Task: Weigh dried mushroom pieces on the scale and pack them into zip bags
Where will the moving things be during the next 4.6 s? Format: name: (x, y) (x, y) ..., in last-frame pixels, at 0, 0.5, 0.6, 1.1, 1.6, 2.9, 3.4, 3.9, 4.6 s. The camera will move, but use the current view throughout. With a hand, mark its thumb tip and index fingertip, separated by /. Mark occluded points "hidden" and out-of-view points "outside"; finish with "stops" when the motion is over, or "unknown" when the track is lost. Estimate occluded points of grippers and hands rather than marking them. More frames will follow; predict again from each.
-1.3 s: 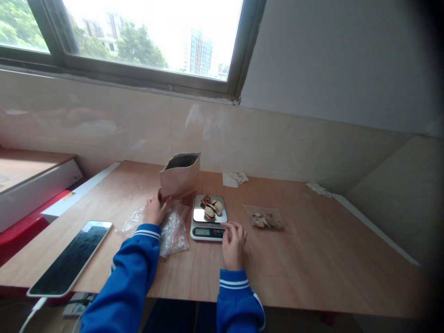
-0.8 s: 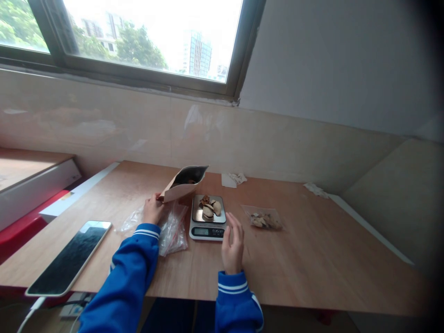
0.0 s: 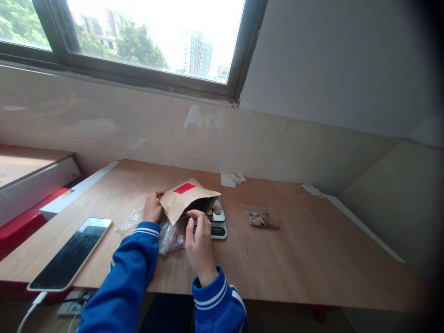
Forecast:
brown paper pouch with red label: (186, 200) (186, 203) (186, 203) (186, 203) (186, 202) (174, 173) stops
dark brown mushroom cap: hidden hidden hidden hidden hidden (221, 216) (196, 218) (197, 213) (197, 213)
right hand: (193, 222)/(188, 214) (175, 210)/(179, 202) (173, 211)/(177, 204) (176, 214)/(176, 206) (185, 217)/(184, 206) (228, 218)/(229, 211) (198, 219)/(191, 214) (218, 220)/(211, 214) (240, 228)/(231, 226)

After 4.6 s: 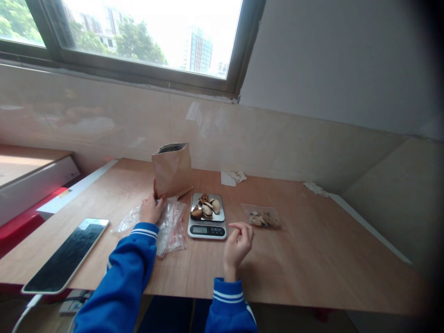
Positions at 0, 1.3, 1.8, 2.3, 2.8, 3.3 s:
brown paper pouch with red label: (172, 171) (172, 171) (172, 171) (172, 171) (174, 172) (184, 188)
gnarled brown mushroom piece: (204, 199) hidden (235, 217) (234, 223) (233, 224) hidden

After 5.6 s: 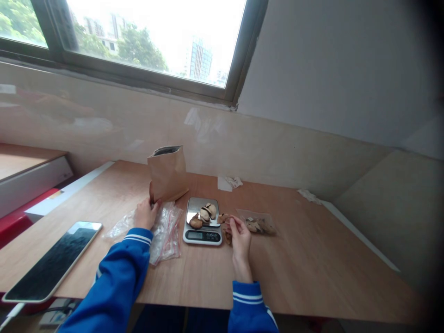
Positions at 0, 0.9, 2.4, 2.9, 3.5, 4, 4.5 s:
pale oblong mushroom piece: (212, 211) (212, 211) (212, 211) (212, 211) (212, 211) (212, 206) (230, 211)
tan angular mushroom piece: (224, 218) (211, 222) stops
right hand: (232, 219)/(231, 217) (215, 219)/(216, 215) (231, 225)/(223, 217) (224, 227)/(214, 219) (216, 225)/(215, 215) (212, 201)/(212, 198) (234, 217)/(228, 212)

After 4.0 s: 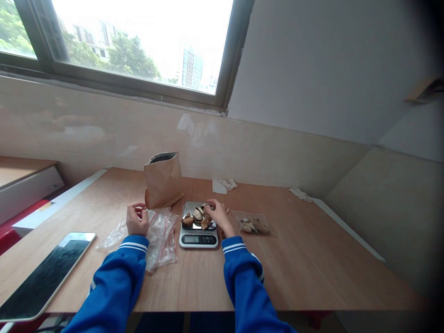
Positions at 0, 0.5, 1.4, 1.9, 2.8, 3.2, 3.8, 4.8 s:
brown paper pouch with red label: (164, 181) (164, 181) (164, 181) (164, 181) (164, 181) (164, 181) (165, 181) (179, 208)
pale oblong mushroom piece: (207, 210) (225, 213) stops
left hand: (145, 209)/(143, 206) (146, 209)/(144, 206) (144, 209)/(142, 206) (143, 210)/(141, 207) (143, 210)/(143, 208) (142, 210)/(141, 207) (160, 209)/(153, 204) (157, 212)/(157, 204)
right hand: (207, 205)/(207, 202) (229, 219)/(224, 215) (228, 216)/(225, 218) (220, 204)/(215, 202) (226, 218)/(225, 210) (227, 218)/(225, 210) (228, 216)/(226, 205) (172, 210)/(169, 201)

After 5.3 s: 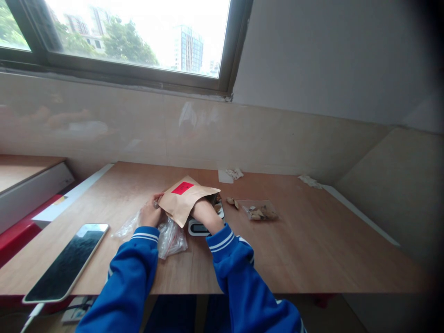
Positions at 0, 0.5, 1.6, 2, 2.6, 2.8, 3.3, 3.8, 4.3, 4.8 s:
brown paper pouch with red label: (185, 199) (185, 200) (169, 173) stops
round pale mushroom piece: (205, 204) (205, 204) (205, 204) (205, 204) (211, 194) (229, 197) (234, 203) (243, 212) stops
small dark mushroom piece: hidden hidden (230, 202) hidden hidden hidden hidden (208, 194) (201, 197) (201, 197)

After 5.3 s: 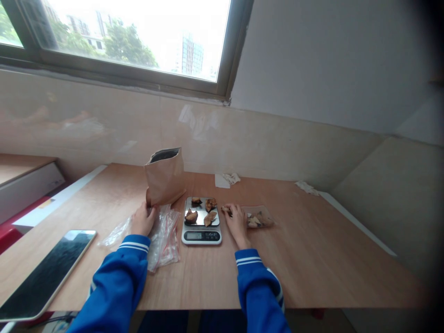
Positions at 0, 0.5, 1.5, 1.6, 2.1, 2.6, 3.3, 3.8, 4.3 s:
pale oblong mushroom piece: (226, 209) (200, 203) (201, 213) stops
left hand: (155, 206)/(152, 204) (155, 206)/(152, 203) (155, 206)/(152, 204) (155, 206)/(152, 203) (155, 206)/(152, 204) (155, 206)/(152, 204) (155, 206)/(152, 203) (156, 206)/(152, 204) (143, 213)/(143, 210)
right hand: (227, 210)/(225, 207) (200, 203)/(201, 199) (219, 215)/(214, 212) (219, 216)/(215, 212) (218, 218)/(214, 214) (222, 218)/(216, 213) (235, 215)/(229, 211) stops

